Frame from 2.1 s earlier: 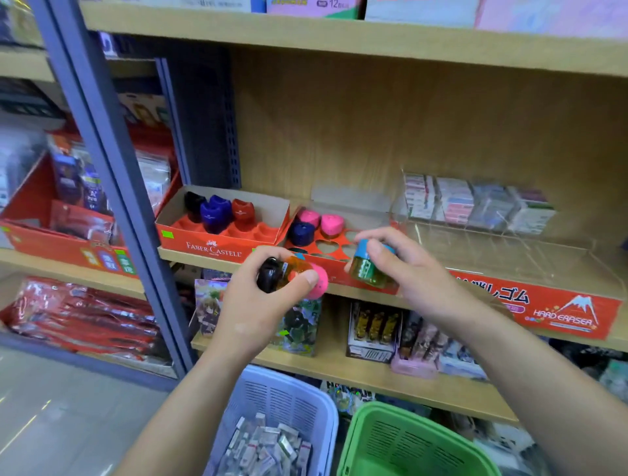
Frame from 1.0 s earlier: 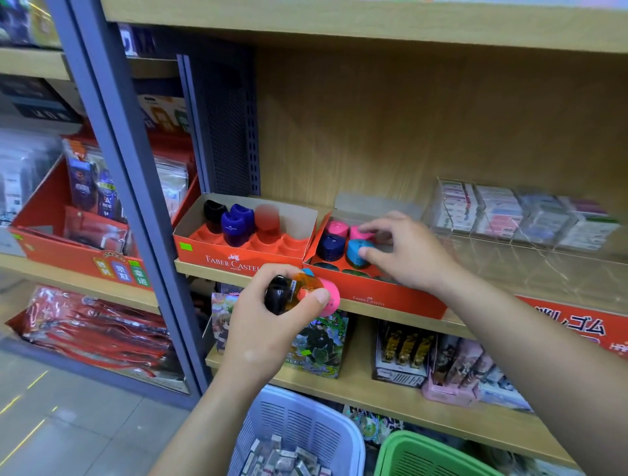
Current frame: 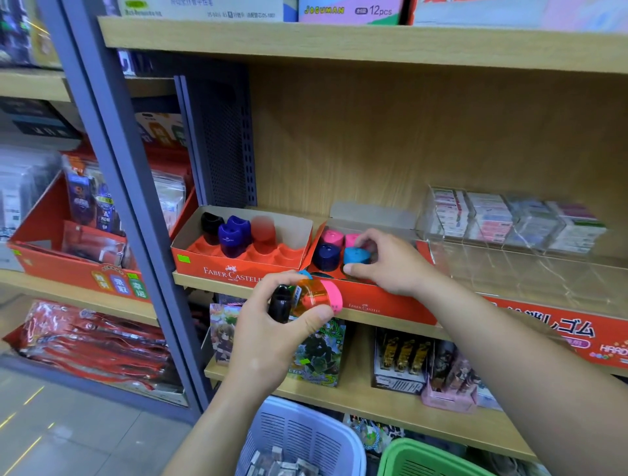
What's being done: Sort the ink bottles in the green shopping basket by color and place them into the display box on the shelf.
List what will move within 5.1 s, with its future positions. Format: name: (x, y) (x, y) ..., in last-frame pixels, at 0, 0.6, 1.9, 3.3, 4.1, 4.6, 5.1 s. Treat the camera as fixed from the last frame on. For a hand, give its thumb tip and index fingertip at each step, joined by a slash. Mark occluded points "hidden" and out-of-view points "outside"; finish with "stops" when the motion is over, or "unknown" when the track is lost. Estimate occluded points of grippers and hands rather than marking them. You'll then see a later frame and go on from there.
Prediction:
green bottle with teal cap: (355, 257) (323, 265) stops
orange bottle with pink cap: (318, 295) (288, 288) (388, 240) hidden (383, 251) stops
green bottle with teal cap: (304, 275) (274, 269) (312, 283) (327, 275) (357, 270) (354, 271) (351, 272)
smoky black bottle: (281, 302) (251, 298) (284, 294) (288, 291) (305, 297) (293, 293) (294, 282)
left hand: (326, 316)/(309, 287) (310, 297)/(279, 272) (314, 301)/(316, 269) (331, 300)/(318, 264) (345, 309)/(326, 277) (303, 314)/(302, 259) (310, 303)/(294, 266)
right hand: (344, 271)/(354, 250) (318, 270)/(327, 260) (383, 246)/(387, 224) (343, 279)/(336, 251) (360, 272)/(357, 246) (353, 280)/(344, 257) (351, 272)/(340, 262)

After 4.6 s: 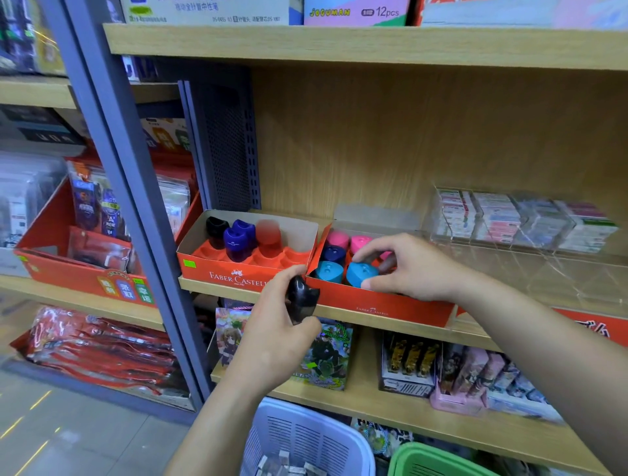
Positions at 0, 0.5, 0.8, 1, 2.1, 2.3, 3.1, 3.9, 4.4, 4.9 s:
smoky black bottle: (300, 298) (301, 287) (312, 283) (325, 279) (211, 232) (210, 238) (215, 244) hidden hidden hidden
left hand: (311, 319)/(310, 263) (318, 308)/(302, 271) (325, 304)/(317, 266) (337, 303)/(325, 262) (222, 303)/(199, 261) (218, 303)/(196, 260) (355, 457)/(347, 421) outside outside outside
right hand: (361, 284)/(351, 261) (359, 276)/(347, 266) (360, 260)/(347, 257) (340, 262)/(327, 262) (208, 224)/(210, 214) (204, 232)/(207, 219) (408, 430)/(408, 411) outside outside outside

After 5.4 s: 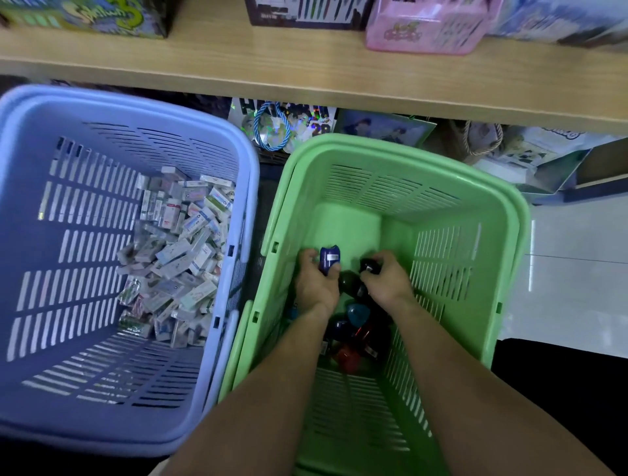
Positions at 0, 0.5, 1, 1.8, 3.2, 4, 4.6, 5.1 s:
translucent blue bottle: (329, 259) (326, 264) (338, 271) (323, 259) (313, 274) (314, 269) (332, 222) (292, 190)
smoky black bottle: (370, 266) (365, 271) (369, 253) (350, 244) (363, 225) (355, 228) (394, 225) (368, 268)
smoky black bottle: (351, 285) (348, 281) (348, 257) (339, 254) (325, 278) (326, 271) (361, 225) (350, 227)
green bottle with teal cap: (358, 314) (358, 314) (358, 314) (358, 314) (347, 313) (370, 298) (398, 280) (436, 397)
left hand: (338, 266)/(321, 256) (339, 275)/(337, 265) (336, 251)/(340, 254) (364, 267)/(348, 249) (338, 286)/(323, 272) (343, 275)/(326, 259) (387, 235)/(362, 205) (455, 259)/(371, 154)
right hand: (366, 275)/(371, 258) (347, 294)/(358, 277) (351, 264)/(355, 255) (360, 263)/(363, 254) (340, 324)/(345, 301) (355, 243)/(367, 220) (409, 233)/(405, 220) (389, 291)/(378, 269)

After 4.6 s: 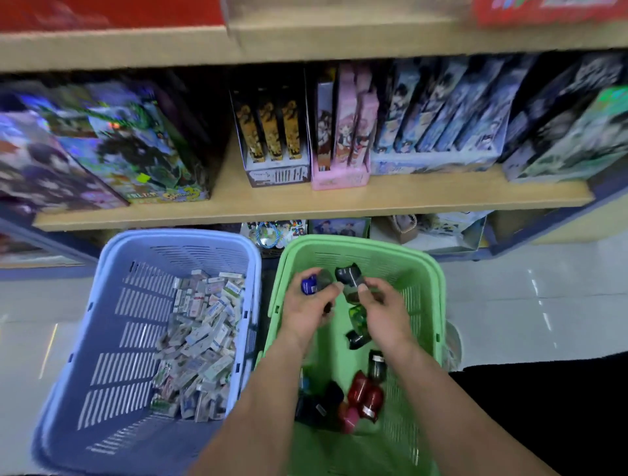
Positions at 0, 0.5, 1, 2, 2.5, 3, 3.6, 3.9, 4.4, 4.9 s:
translucent blue bottle: (310, 285) (273, 261) (186, 242) outside outside outside outside outside outside outside
smoky black bottle: (349, 280) (306, 283) (229, 269) outside outside outside outside outside outside outside
smoky black bottle: (325, 281) (291, 260) (210, 239) outside outside outside outside outside outside outside
green bottle with teal cap: (359, 317) (341, 332) (319, 281) (122, 162) outside outside outside stops
left hand: (344, 286)/(327, 270) (335, 273)/(305, 239) (249, 252)/(226, 219) outside outside outside outside outside outside outside
right hand: (360, 284)/(358, 276) (319, 295)/(311, 284) (304, 276)/(285, 255) (90, 135)/(76, 79) outside outside outside outside outside outside

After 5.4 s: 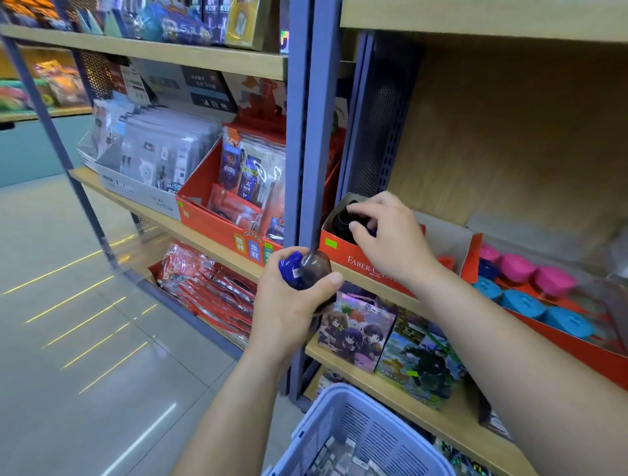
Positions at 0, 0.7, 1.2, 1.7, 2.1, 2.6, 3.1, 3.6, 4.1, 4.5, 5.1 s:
translucent blue bottle: (292, 270) (363, 292) (397, 298) (393, 294) (383, 289) (371, 277) (382, 283) (380, 252) (378, 231) (397, 239) hidden
smoky black bottle: (316, 269) (403, 299) (445, 298) (455, 304) (458, 264) (444, 248) (449, 248) (454, 247) (460, 247) (460, 247) hidden
left hand: (343, 278)/(312, 251) (397, 305)/(388, 284) (434, 307)/(419, 289) (433, 308)/(419, 287) (400, 307)/(407, 280) (382, 286)/(380, 262) (400, 289)/(390, 262) (379, 282)/(368, 253) (368, 283)/(356, 259) (400, 349)/(393, 329) outside
right hand: (352, 220)/(346, 207) (410, 299)/(407, 274) (445, 286)/(429, 262) (447, 307)/(442, 262) (465, 272)/(461, 232) (446, 249)/(442, 232) (388, 251)/(388, 269) (387, 243)/(387, 229) (379, 231)/(376, 216) (431, 306)/(429, 288) outside

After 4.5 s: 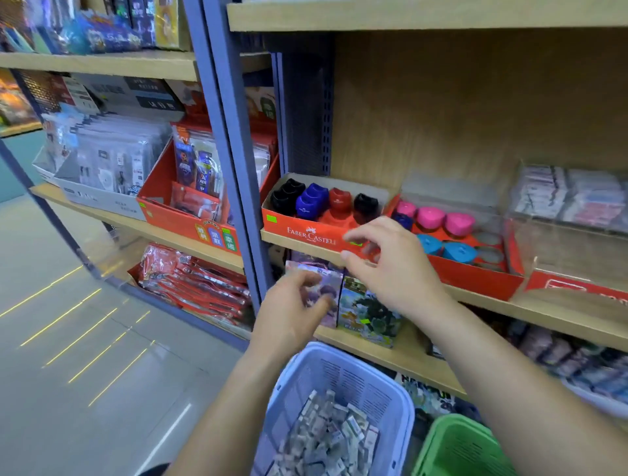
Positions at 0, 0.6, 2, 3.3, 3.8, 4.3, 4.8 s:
bottle with navy cap: hidden outside outside outside outside outside (493, 474)
left hand: (328, 295)/(324, 281) outside outside outside outside outside/(546, 471) outside/(512, 472)
right hand: (341, 255)/(340, 242) outside outside outside outside outside outside/(531, 459)

